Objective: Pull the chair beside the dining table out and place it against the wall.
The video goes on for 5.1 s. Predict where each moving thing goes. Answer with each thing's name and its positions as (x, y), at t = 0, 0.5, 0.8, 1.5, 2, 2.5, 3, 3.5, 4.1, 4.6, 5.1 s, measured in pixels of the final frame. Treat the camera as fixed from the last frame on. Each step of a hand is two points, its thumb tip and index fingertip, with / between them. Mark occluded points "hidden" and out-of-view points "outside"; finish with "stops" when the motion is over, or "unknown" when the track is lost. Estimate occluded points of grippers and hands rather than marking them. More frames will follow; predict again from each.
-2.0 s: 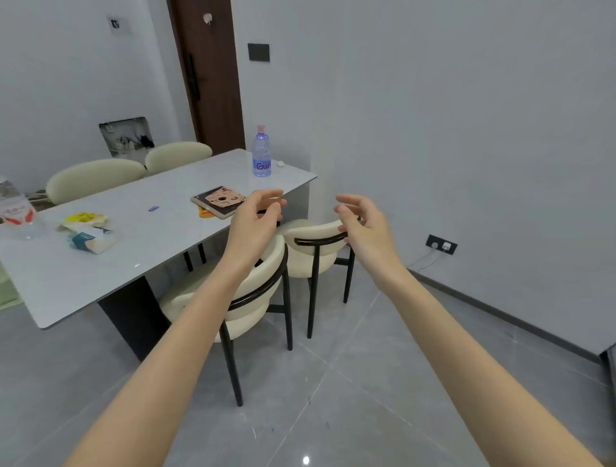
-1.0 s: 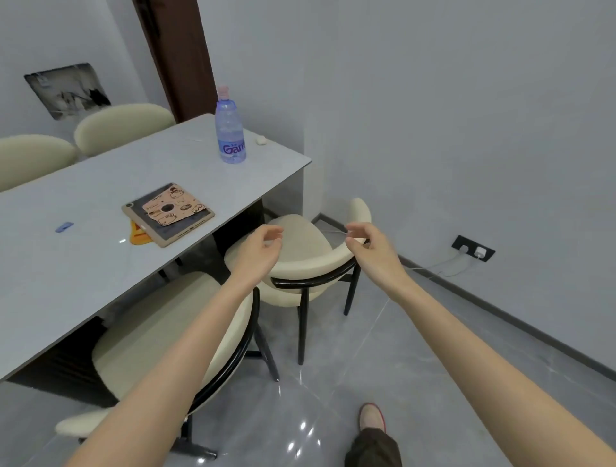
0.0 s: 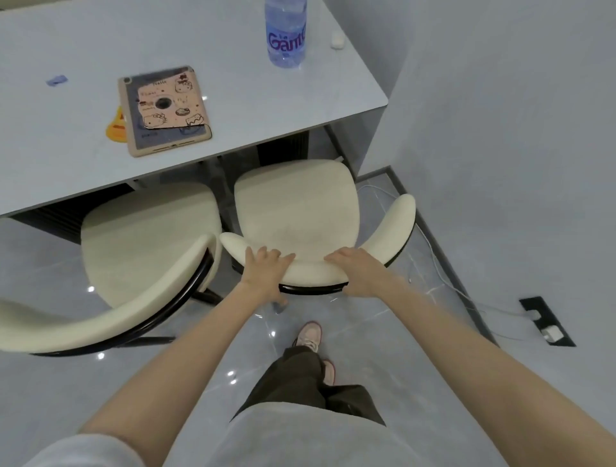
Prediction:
cream chair with black legs: (300, 221) (301, 227) (301, 231) (318, 272) (337, 312) (355, 334) (391, 344) (395, 344) (408, 364) (448, 382) (474, 385)
left hand: (287, 304)/(293, 252) (281, 283)/(290, 257) (284, 286)/(293, 261) (369, 373)/(363, 339) (410, 459)/(402, 427) outside/(460, 466) outside outside outside outside outside
right hand: (346, 286)/(326, 256) (340, 276)/(323, 258) (343, 279)/(331, 269) (421, 339)/(397, 327) (468, 423)/(438, 405) (527, 456)/(496, 445) (609, 439)/(571, 429) outside outside outside outside

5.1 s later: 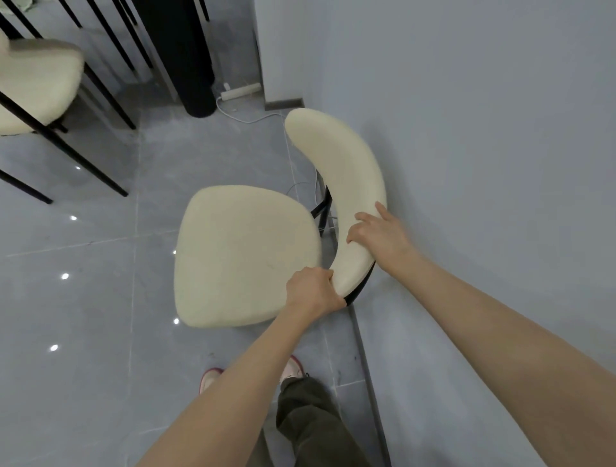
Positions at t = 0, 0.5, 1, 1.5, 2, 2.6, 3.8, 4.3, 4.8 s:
cream chair with black legs: (262, 254) (268, 259) (265, 278) stops
cream chair with black legs: (29, 85) (29, 85) (29, 85) (29, 85) (29, 85) (29, 85) (28, 90) (24, 112) (21, 150)
left hand: (343, 300)/(334, 285) (362, 301)/(350, 280) (220, 252)/(226, 239) outside outside outside outside outside outside
right hand: (372, 243)/(346, 234) (385, 244)/(364, 233) (289, 233)/(276, 210) (42, 222)/(40, 197) outside outside outside outside outside

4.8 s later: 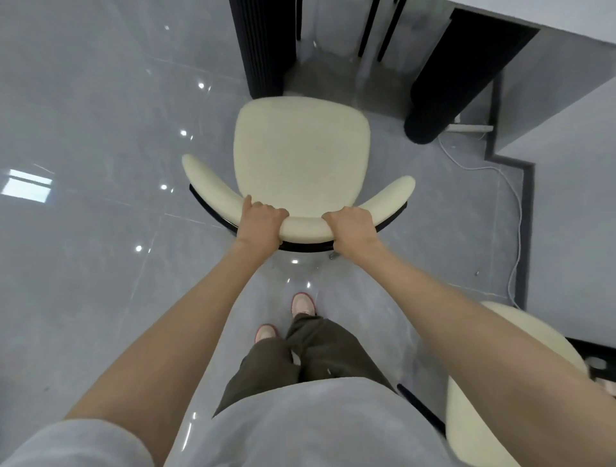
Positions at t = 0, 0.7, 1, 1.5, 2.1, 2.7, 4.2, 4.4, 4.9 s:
cream chair with black legs: (301, 168) (300, 233) (306, 266) (312, 327) (326, 410) outside outside outside outside
left hand: (275, 237)/(280, 223) (255, 374)/(269, 357) (256, 428)/(270, 408) outside outside outside outside outside outside
right hand: (342, 236)/(334, 225) (338, 382)/(328, 366) (344, 443)/(331, 423) outside outside outside outside outside outside

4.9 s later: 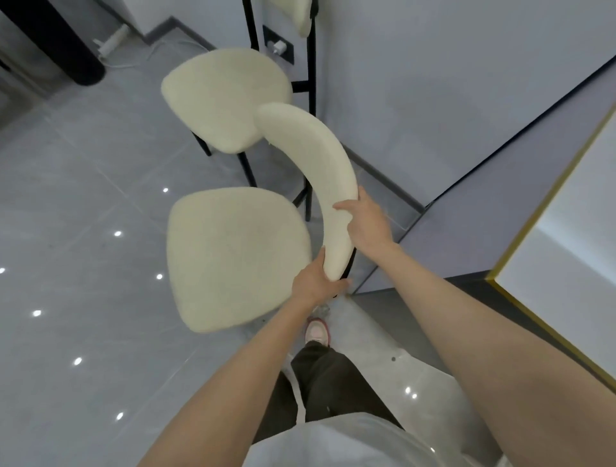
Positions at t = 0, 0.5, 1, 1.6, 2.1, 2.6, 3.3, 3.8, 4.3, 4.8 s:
cream chair with black legs: (252, 256) (248, 248) (284, 238) (300, 232) (298, 210) (318, 188) (341, 166) (341, 159) stops
left hand: (355, 282)/(327, 246) (303, 277)/(309, 248) (303, 206)/(312, 179) (345, 125)/(358, 93) (340, 88)/(368, 50) (358, 57)/(384, 28) (381, 39)/(395, 10) (391, 28)/outside (363, 36)/(367, 11) (256, 60)/(253, 36)
right hand: (358, 218)/(333, 204) (341, 234)/(345, 202) (382, 199)/(411, 166) (405, 173)/(434, 148) (409, 164)/(438, 123) (436, 126)/(460, 78) (472, 78)/(480, 34) (461, 65)/(474, 38) (420, 64)/(432, 51) (326, 76)/(330, 54)

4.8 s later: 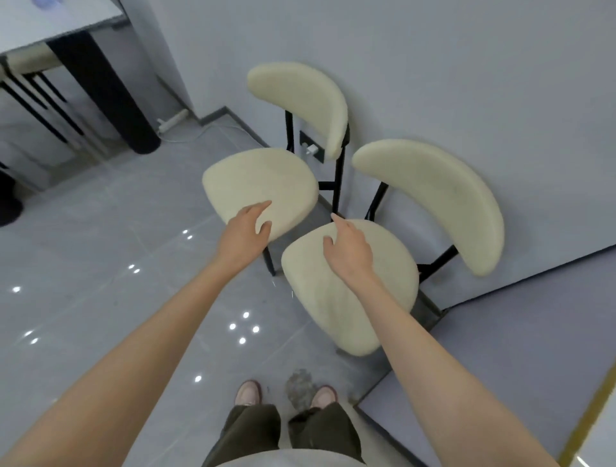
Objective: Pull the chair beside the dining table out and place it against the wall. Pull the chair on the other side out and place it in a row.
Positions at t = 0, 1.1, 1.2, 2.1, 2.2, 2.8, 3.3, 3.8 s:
left hand: (267, 220)/(268, 197) outside outside outside outside outside outside outside
right hand: (331, 234)/(336, 211) outside outside outside outside outside outside outside

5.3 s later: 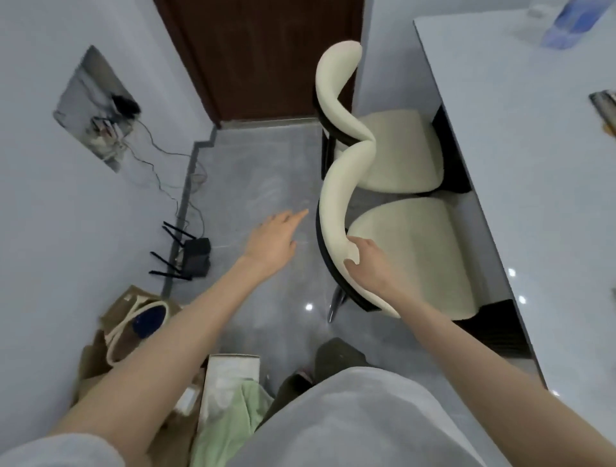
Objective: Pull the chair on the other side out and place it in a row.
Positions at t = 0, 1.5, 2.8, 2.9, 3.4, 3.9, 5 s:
cream chair with black legs: (404, 255) (390, 259) (387, 381) (388, 394) outside outside outside
left hand: (291, 237)/(304, 203) (312, 232)/(328, 225) outside/(346, 465) outside outside outside unknown
right hand: (347, 261)/(350, 237) (329, 294)/(339, 260) outside outside outside outside outside

